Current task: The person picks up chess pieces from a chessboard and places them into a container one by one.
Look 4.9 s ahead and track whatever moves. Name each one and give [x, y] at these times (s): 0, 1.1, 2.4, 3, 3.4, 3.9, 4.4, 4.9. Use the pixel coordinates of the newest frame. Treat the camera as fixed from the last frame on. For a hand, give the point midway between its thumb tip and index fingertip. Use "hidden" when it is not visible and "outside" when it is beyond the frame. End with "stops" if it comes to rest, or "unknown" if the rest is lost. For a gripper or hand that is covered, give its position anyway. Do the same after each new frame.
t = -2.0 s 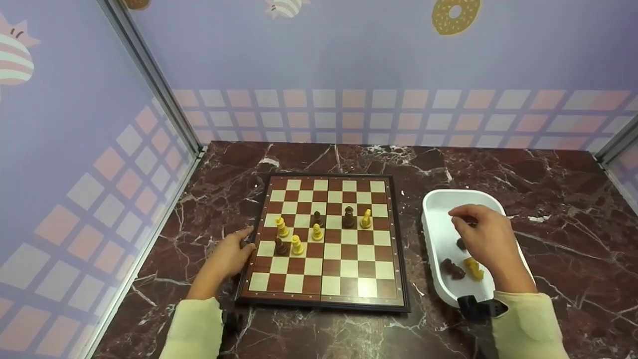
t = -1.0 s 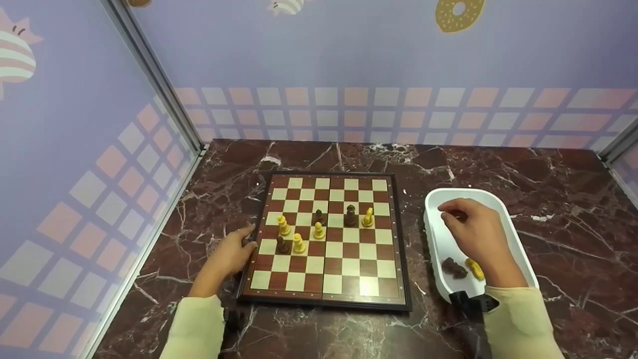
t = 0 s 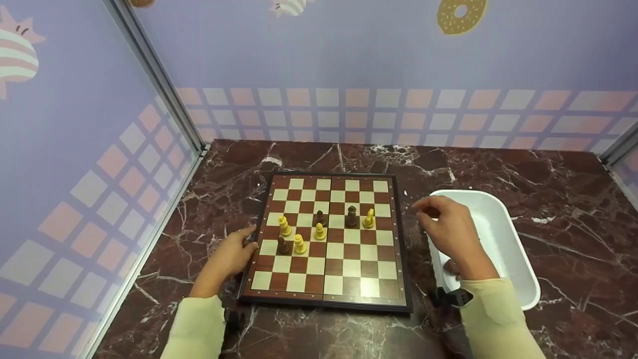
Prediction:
right hand: [413, 207] [386, 204] [362, 212] [362, 214] [360, 215] [364, 209] [367, 209] [374, 209]

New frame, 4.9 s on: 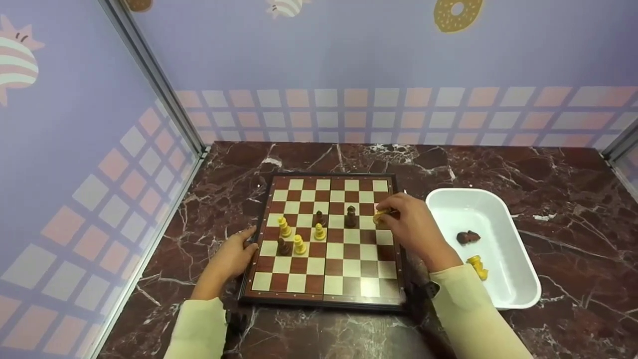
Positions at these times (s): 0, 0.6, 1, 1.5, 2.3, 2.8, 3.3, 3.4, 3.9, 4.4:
yellow chess bishop: [380, 217] [387, 219] [396, 219] [406, 223] [419, 222] [432, 223] [441, 224] [442, 224] [448, 228] [461, 244]
right hand: [373, 209] [385, 212] [394, 212] [405, 216] [420, 215] [434, 214] [441, 214] [442, 214] [446, 217] [449, 220]

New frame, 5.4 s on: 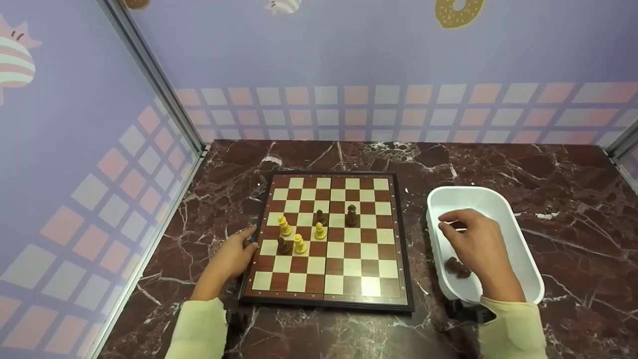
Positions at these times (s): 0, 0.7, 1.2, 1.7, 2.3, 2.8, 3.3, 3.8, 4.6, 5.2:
right hand: [436, 217] [416, 210] [405, 205] [391, 202] [376, 200] [363, 200] [353, 203] stops

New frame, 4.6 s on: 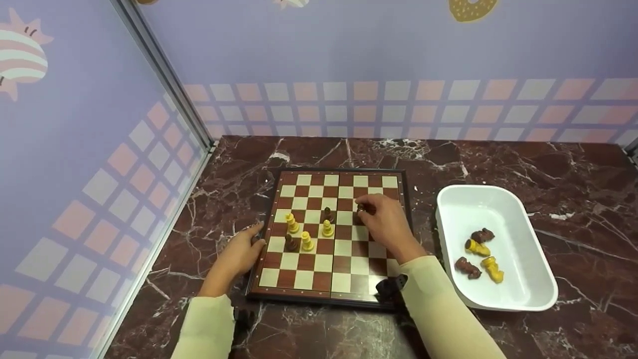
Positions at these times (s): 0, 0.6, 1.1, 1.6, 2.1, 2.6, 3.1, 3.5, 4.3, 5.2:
tall dark brown chess piece: [359, 214] [362, 215] [367, 215] [373, 217] [381, 217] [394, 219] [409, 221] [426, 222] [456, 221] [466, 229]
right hand: [354, 202] [357, 203] [364, 203] [369, 204] [377, 204] [391, 206] [407, 207] [424, 209] [454, 209] [463, 214]

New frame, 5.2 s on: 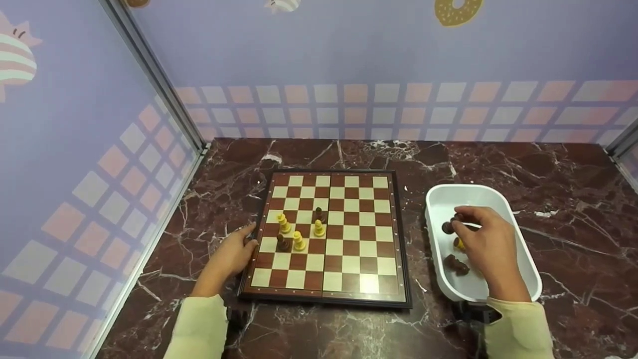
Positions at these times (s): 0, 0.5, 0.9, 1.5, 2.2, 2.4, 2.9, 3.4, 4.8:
tall dark brown chess piece: [451, 225] [451, 229] [443, 211] stops
right hand: [451, 212] [450, 213] [448, 213] [440, 208] [421, 204] [415, 204] [393, 205] [369, 206] [332, 213]

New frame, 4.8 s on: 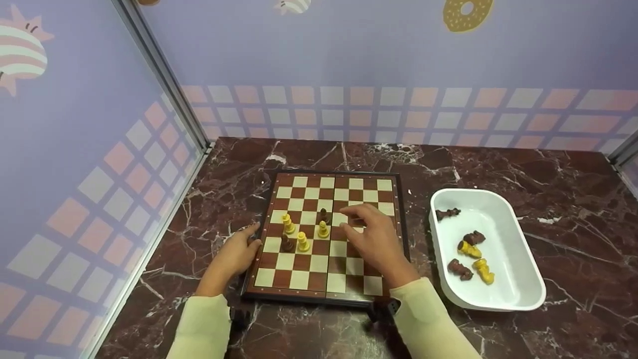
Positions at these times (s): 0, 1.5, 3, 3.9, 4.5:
yellow chess pawn: [323, 230] [322, 231] [328, 229] [361, 223] [380, 220]
right hand: [337, 214] [312, 221] [323, 219] [353, 215] [375, 211]

